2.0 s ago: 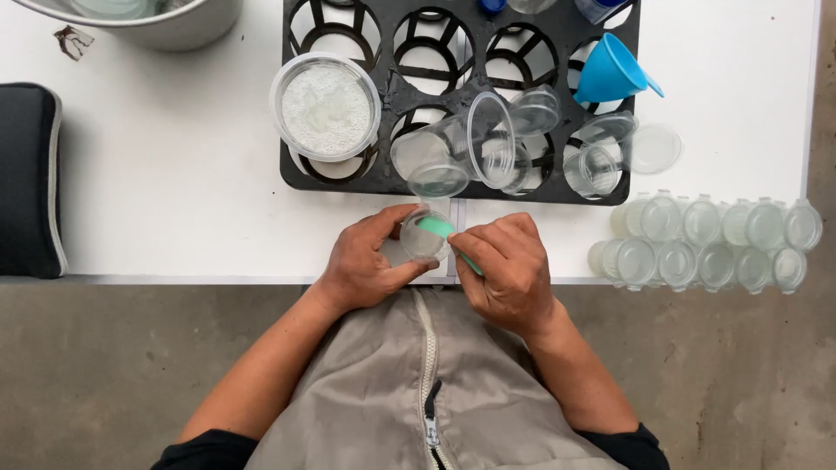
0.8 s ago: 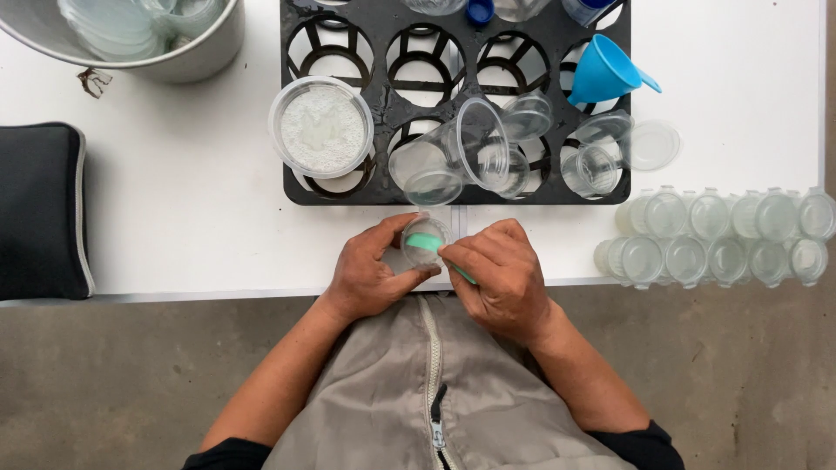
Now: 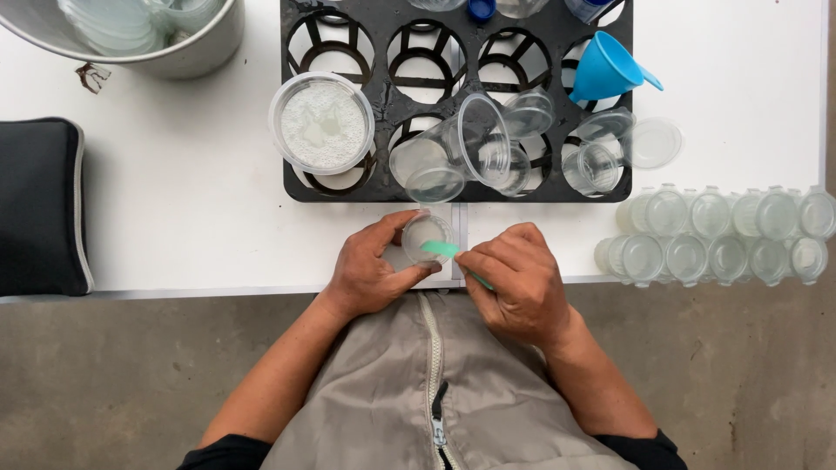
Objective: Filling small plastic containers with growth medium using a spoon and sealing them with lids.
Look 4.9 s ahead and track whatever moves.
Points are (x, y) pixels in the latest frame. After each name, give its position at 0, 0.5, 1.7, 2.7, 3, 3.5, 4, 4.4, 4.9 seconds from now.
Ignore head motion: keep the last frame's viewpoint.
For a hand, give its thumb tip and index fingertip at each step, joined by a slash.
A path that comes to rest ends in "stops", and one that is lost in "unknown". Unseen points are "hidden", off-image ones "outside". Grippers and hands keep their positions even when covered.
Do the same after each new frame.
green plastic spoon: (452, 252) (467, 254) (531, 179) (524, 182) stops
small clear container with hinged lid: (427, 240) (425, 240) (424, 244) (425, 253) (430, 255) (454, 247) (465, 244) stops
left hand: (440, 261)/(424, 210) (440, 263)/(423, 211) (437, 271)/(423, 215) (436, 278)/(422, 225) (437, 278)/(423, 224) (454, 289)/(440, 220) (447, 242)/(454, 230) (449, 240)/(452, 231) (456, 234)/(454, 240)
right hand: (461, 260)/(458, 265) (491, 269)/(483, 267) (544, 189)/(543, 180) (472, 245)/(447, 239) (447, 253)/(454, 222) (474, 247)/(471, 229) (484, 240)/(477, 225) (482, 241)/(476, 227) (475, 229)/(475, 236)

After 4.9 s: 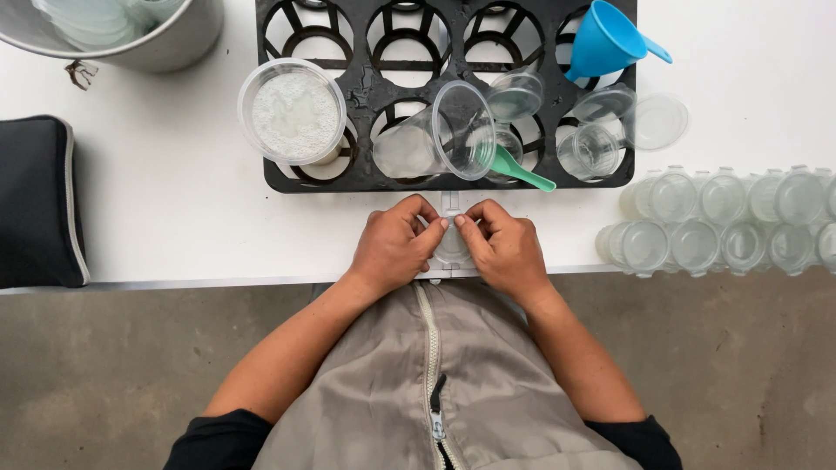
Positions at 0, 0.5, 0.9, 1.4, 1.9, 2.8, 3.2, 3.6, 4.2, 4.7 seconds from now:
left hand: (441, 223)/(439, 230) (431, 233)/(437, 225) (430, 245)/(434, 219) (436, 249)/(439, 217) (431, 245)/(438, 219) (419, 241)/(440, 221) stops
right hand: (463, 218)/(464, 226) (473, 232)/(463, 222) (471, 244)/(461, 218) (456, 251)/(460, 213) (449, 253)/(460, 214) (462, 218)/(466, 223) (435, 239)/(461, 220) (456, 252)/(454, 219) (445, 221)/(465, 223) (459, 248)/(455, 222)

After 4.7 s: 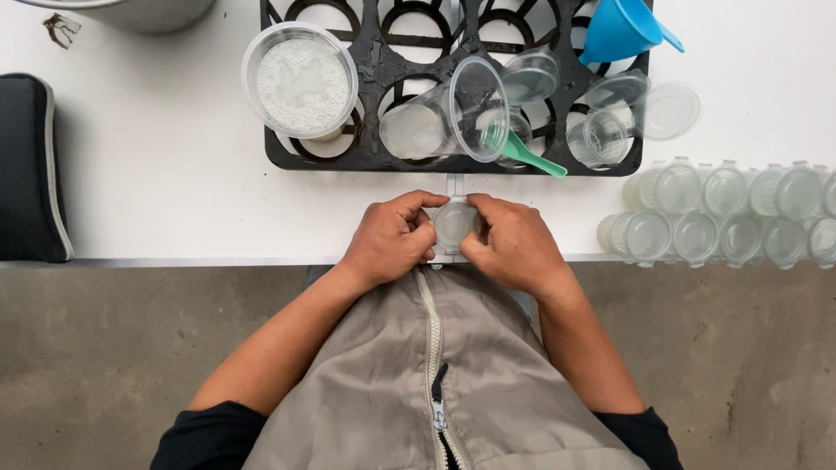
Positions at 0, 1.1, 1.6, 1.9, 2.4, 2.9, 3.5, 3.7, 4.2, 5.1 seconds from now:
green plastic spoon: (525, 154) (525, 154) (525, 154) (525, 154) (525, 154) (525, 154) (525, 154) (525, 154) (525, 154) (597, 92)
small clear container with hinged lid: (455, 225) (455, 225) (579, 230) (797, 195) (794, 188) (750, 187) stops
right hand: (465, 234)/(462, 208) (480, 221)/(465, 199) (613, 231)/(601, 208) (802, 186)/(789, 168) (796, 181)/(797, 179) (733, 185)/(758, 173) (566, 95)/(574, 51) (549, 108)/(570, 87) (536, 111)/(557, 75) (624, 144)/(620, 132)

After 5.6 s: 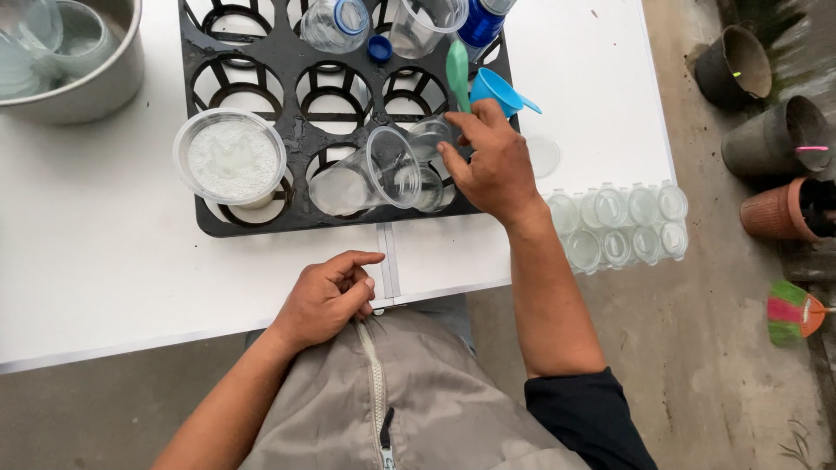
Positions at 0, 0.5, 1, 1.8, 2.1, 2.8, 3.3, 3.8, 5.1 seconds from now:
green plastic spoon: (460, 81) (506, 94) (456, 186) (392, 192) (386, 200) (389, 202) (493, 117) (474, 123) (246, 146)
small clear container with hinged lid: (421, 187) (454, 184) (415, 293) (382, 266) (386, 269) (392, 269) (371, 258) (352, 269) (246, 242)
small clear container with hinged lid: (422, 184) (455, 181) (420, 292) (393, 263) (397, 267) (406, 267) (470, 181) (429, 191) (429, 191)
left hand: (367, 283)/(383, 259) (371, 286)/(386, 262) (403, 307)/(420, 251) (401, 303)/(376, 243) (403, 305)/(381, 246) (405, 308)/(384, 248) (359, 291)/(354, 225) (344, 312)/(337, 233) (260, 277)/(170, 222)
right hand: (445, 142)/(447, 119) (500, 146)/(499, 141) (478, 242)/(472, 234) (394, 310)/(388, 234) (394, 309)/(392, 245) (402, 310)/(396, 243) (457, 204)/(483, 152) (462, 183)/(464, 154) (292, 111)/(274, 117)

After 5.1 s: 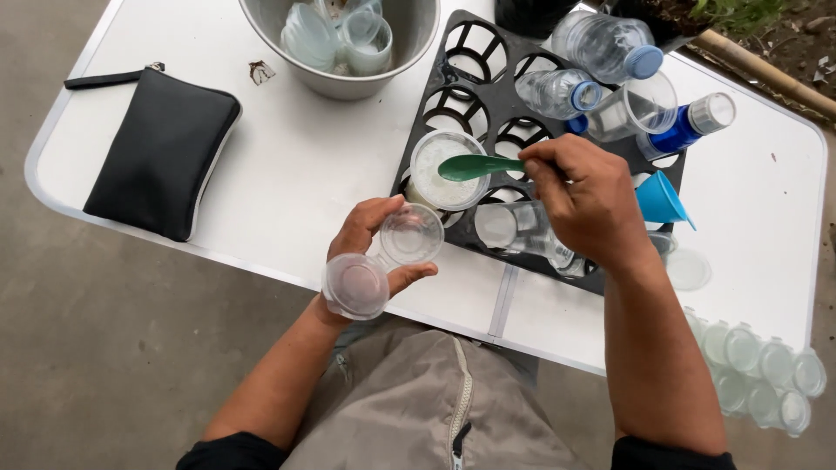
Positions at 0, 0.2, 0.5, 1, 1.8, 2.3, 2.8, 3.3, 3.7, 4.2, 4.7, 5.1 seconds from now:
green plastic spoon: (483, 166) (471, 168) (467, 175) (483, 175) (470, 212) (480, 207) (474, 171) (475, 175) (485, 190) (476, 209) stops
small clear container with hinged lid: (411, 234) (413, 234) (415, 232) (421, 230) (430, 232) (425, 233) (423, 230) (429, 234) stops
left hand: (434, 270)/(396, 199) (435, 265)/(400, 197) (436, 262)/(402, 198) (441, 261)/(408, 198) (447, 264)/(417, 199) (444, 261)/(412, 198) (441, 261)/(408, 198) (447, 266)/(416, 201) stops
right hand: (534, 154)/(520, 153) (516, 153)/(505, 154) (504, 157)/(495, 161) (531, 161)/(522, 165) (518, 215)/(509, 209) (538, 211)/(525, 207) (521, 159)/(508, 157) (524, 165)/(512, 167) (537, 177)/(525, 178) (531, 189)/(518, 193) (528, 190)/(516, 193) (529, 197)/(518, 199)

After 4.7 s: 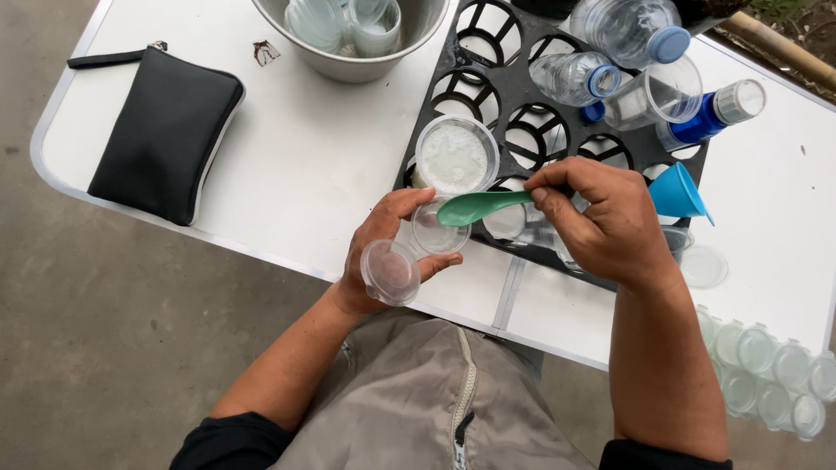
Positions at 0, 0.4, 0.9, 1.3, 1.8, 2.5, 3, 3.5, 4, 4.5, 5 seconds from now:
green plastic spoon: (485, 204) (483, 202) (494, 224) (489, 235) (489, 226) (512, 240) (497, 160) (482, 165) (498, 171) (498, 215) (501, 231)
small clear container with hinged lid: (441, 226) (440, 226) (439, 226) (442, 229) (442, 229) (458, 244) (451, 241) (445, 235) stops
left hand: (456, 258)/(428, 189) (456, 257)/(428, 189) (455, 261)/(426, 195) (458, 262)/(428, 199) (458, 263)/(429, 200) (469, 276)/(452, 209) (462, 274)/(443, 206) (457, 269)/(436, 201) (456, 265)/(434, 195) (459, 264)/(437, 196) (465, 267)/(437, 206)
right hand: (540, 181)/(527, 184) (541, 189)/(528, 191) (550, 242)/(551, 236) (533, 255)/(535, 256) (536, 245)/(538, 247) (557, 257)/(553, 264) (549, 153)/(541, 155) (526, 148)/(519, 150) (549, 158)/(540, 157) (550, 199)/(544, 198) (550, 236)/(550, 241)

